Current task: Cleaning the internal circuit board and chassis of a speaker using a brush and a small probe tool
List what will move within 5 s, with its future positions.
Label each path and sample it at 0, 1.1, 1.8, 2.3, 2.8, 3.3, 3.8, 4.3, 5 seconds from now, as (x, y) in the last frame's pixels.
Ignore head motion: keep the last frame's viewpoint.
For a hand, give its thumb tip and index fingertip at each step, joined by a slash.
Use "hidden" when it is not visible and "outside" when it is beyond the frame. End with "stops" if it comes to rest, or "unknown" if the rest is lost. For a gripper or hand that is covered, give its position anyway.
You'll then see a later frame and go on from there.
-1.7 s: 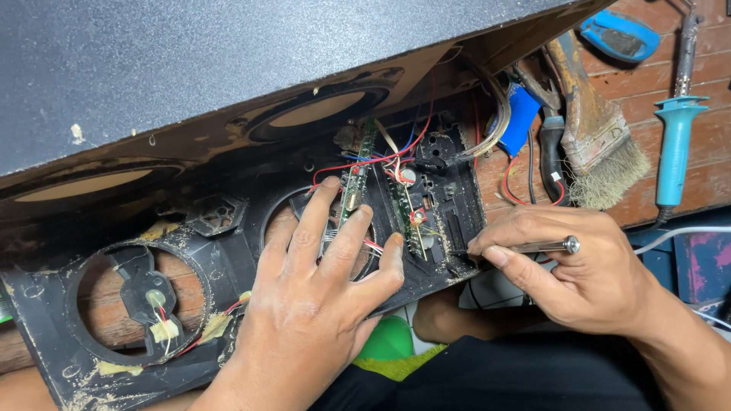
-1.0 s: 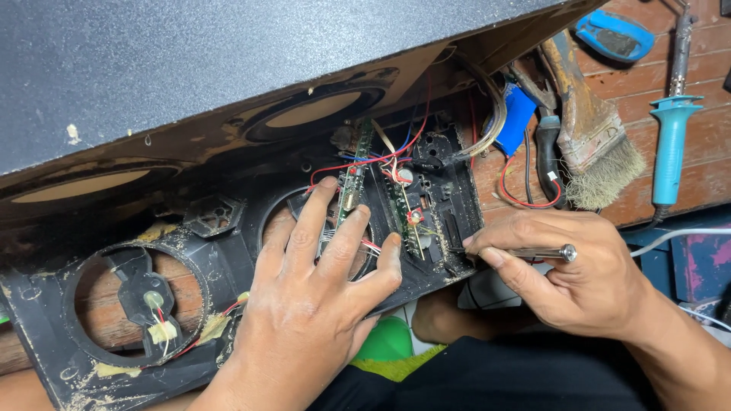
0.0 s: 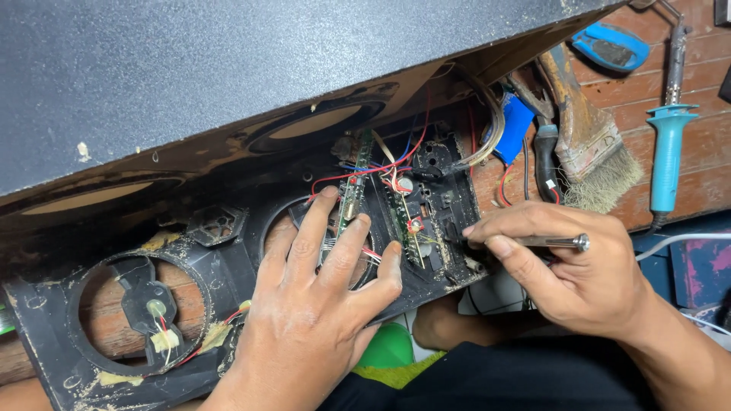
small metal screwdriver probe: (535, 241) (513, 226) (535, 187) (549, 165) (518, 164) (518, 158) (520, 155) (518, 140) (553, 132)
left hand: (388, 281)/(396, 255) (391, 278)/(397, 254) (375, 270)/(391, 257) (377, 261)/(388, 258) (381, 259)/(388, 254) (376, 258)/(386, 257) (379, 258)/(387, 256) (374, 267)/(391, 255) (377, 268)/(389, 257)
right hand: (498, 241)/(479, 234) (486, 229)/(468, 220) (503, 182)/(487, 175) (516, 153)/(501, 149) (485, 155)/(474, 144) (484, 150)/(474, 143) (488, 149)/(484, 144) (495, 135)/(490, 132) (512, 129)/(495, 133)

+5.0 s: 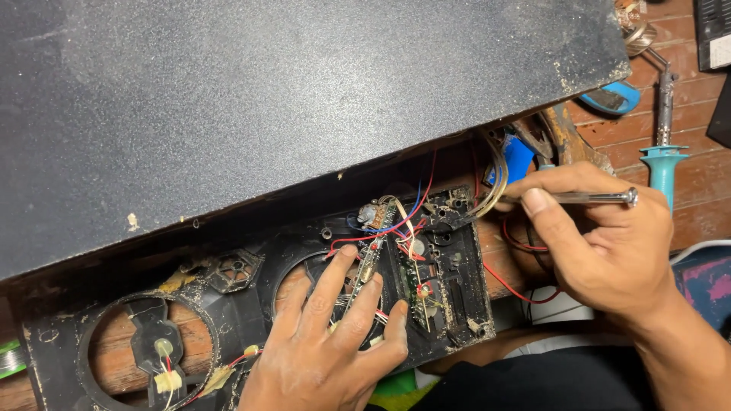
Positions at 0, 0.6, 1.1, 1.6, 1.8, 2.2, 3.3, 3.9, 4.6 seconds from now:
small metal screwdriver probe: (569, 199) (540, 274) (525, 269) (527, 281) (528, 291) (527, 290) (516, 275) (525, 228) (522, 222)
left hand: (388, 323)/(401, 312) (383, 341)/(406, 312) (381, 343)/(403, 315) (375, 346)/(403, 315) (378, 344)/(402, 316) (377, 342)/(402, 319) (373, 342)/(401, 317) (377, 338)/(400, 318) (378, 332)/(398, 316)
right hand: (528, 192)/(510, 193) (502, 256)/(482, 237) (490, 249)/(472, 231) (489, 260)/(473, 240) (491, 262)/(473, 244) (491, 260)/(476, 242) (483, 262)/(460, 242) (496, 224)/(471, 231) (495, 221)/(472, 238)

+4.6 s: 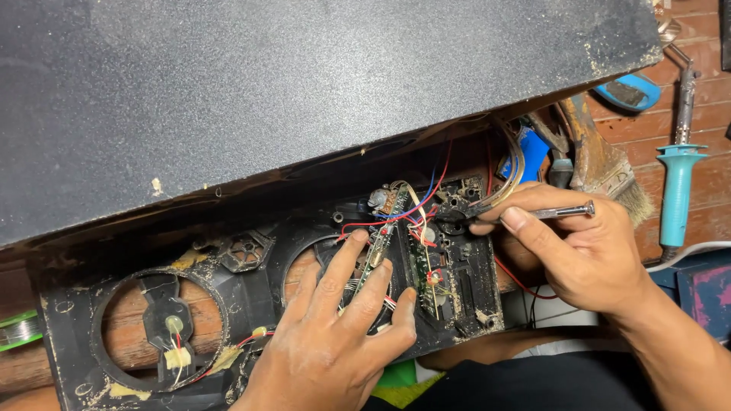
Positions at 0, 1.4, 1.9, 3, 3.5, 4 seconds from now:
small metal screwdriver probe: (537, 215) (542, 283) hidden hidden hidden hidden
left hand: (388, 318)/(408, 303) (398, 326)/(415, 307) (372, 364)/(414, 311) (368, 376)/(414, 312) (371, 369)/(416, 309) (374, 366)/(415, 306)
right hand: (509, 212)/(485, 230) (505, 253)/(483, 226) (499, 260)/(472, 229) (497, 260)/(472, 226) (488, 263)/(477, 232) (490, 263)/(478, 230)

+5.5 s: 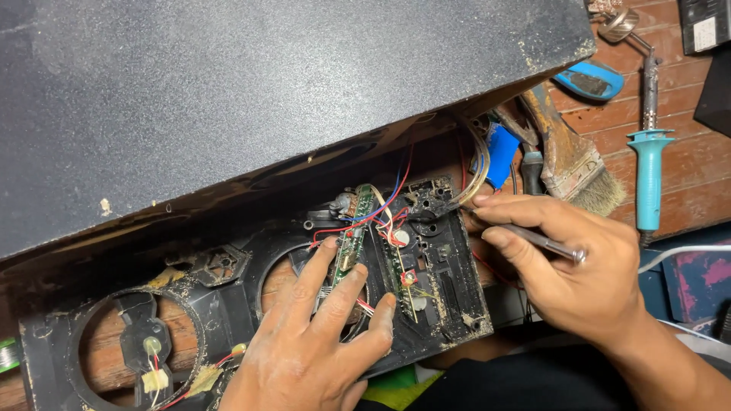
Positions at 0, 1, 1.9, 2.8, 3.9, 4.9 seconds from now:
small metal screwdriver probe: (535, 237) (549, 211) (511, 217) (523, 193) (657, 117) (499, 181)
left hand: (359, 341)/(390, 310) (368, 326)/(388, 307) (372, 315)/(387, 303) (370, 324)/(390, 307) (376, 338)/(389, 310) (362, 356)/(389, 309)
right hand: (493, 227)/(484, 220) (507, 205)/(492, 204) (481, 208)/(483, 205) (488, 185)/(486, 179) (615, 117)/(601, 138) (568, 135)/(587, 122)

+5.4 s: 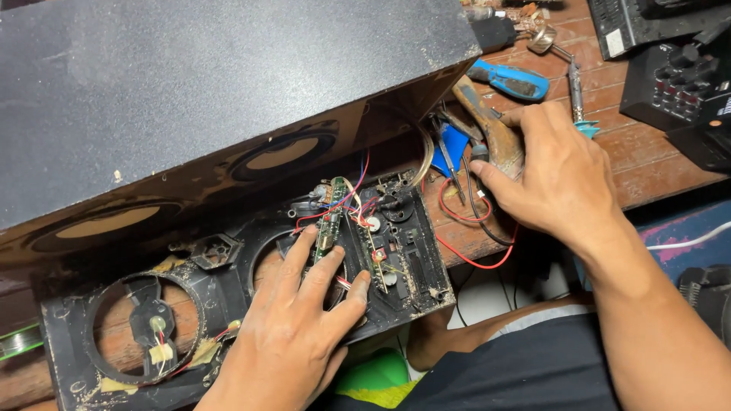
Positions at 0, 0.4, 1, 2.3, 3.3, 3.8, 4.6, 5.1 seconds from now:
wooden-handled paintbrush: (501, 137) (580, 148) (516, 213) (447, 318) (455, 299) (508, 244) (550, 200) (603, 173)
black speaker front panel with circuit boards: (243, 291) (243, 291) (243, 291) (243, 291) (243, 291) (243, 291) (246, 298) (264, 257)
left hand: (345, 332)/(363, 281) (340, 345)/(363, 280) (343, 345)/(363, 278) (350, 299)/(361, 277) (350, 305)/(362, 277) (353, 309)/(365, 275) (339, 328)/(361, 288) (281, 244)/(259, 271)
right hand: (479, 169)/(509, 121) (547, 165)/(576, 115) (469, 217)/(504, 197) (460, 326)/(425, 310) (450, 298)/(434, 288) (491, 258)/(487, 240) (586, 207)/(597, 187) (679, 191)/(651, 164)

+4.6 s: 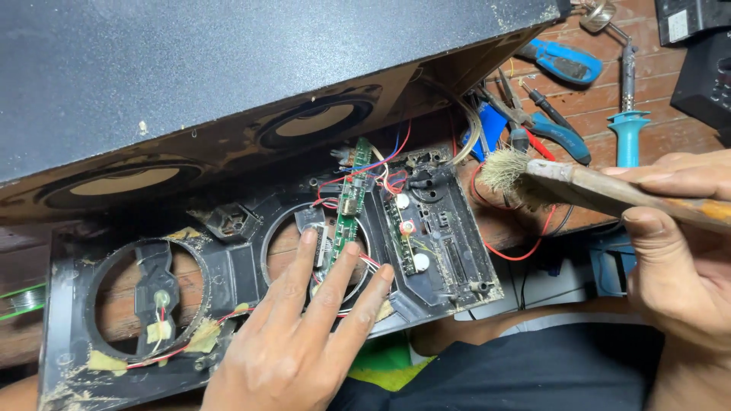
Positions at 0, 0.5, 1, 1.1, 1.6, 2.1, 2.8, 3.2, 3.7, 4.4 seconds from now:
wooden-handled paintbrush: (600, 192) (655, 167) (618, 209) (703, 220) (616, 224) (602, 223) (676, 187) (641, 207) (597, 197) (523, 271)
black speaker front panel with circuit boards: (263, 272) (284, 231) (323, 254) (314, 243) (326, 262) (328, 276) (358, 257) (245, 300) (258, 283) (248, 276)
left hand: (361, 311)/(386, 271) (308, 217)/(281, 244) (301, 179)/(341, 224) (296, 184)/(342, 218) (305, 216)/(350, 256) (309, 223)/(348, 264) (359, 303)/(344, 291) (363, 315)/(371, 285) (361, 323)/(368, 282) (365, 305)/(384, 278)
right hand: (641, 203)/(655, 182) outside/(711, 161) (657, 301)/(653, 258) (615, 295)/(622, 245) (646, 323)/(667, 318) (658, 286)/(673, 269) outside/(729, 161) (728, 224)/(714, 186) (605, 179)/(609, 164) (499, 303)/(496, 282)

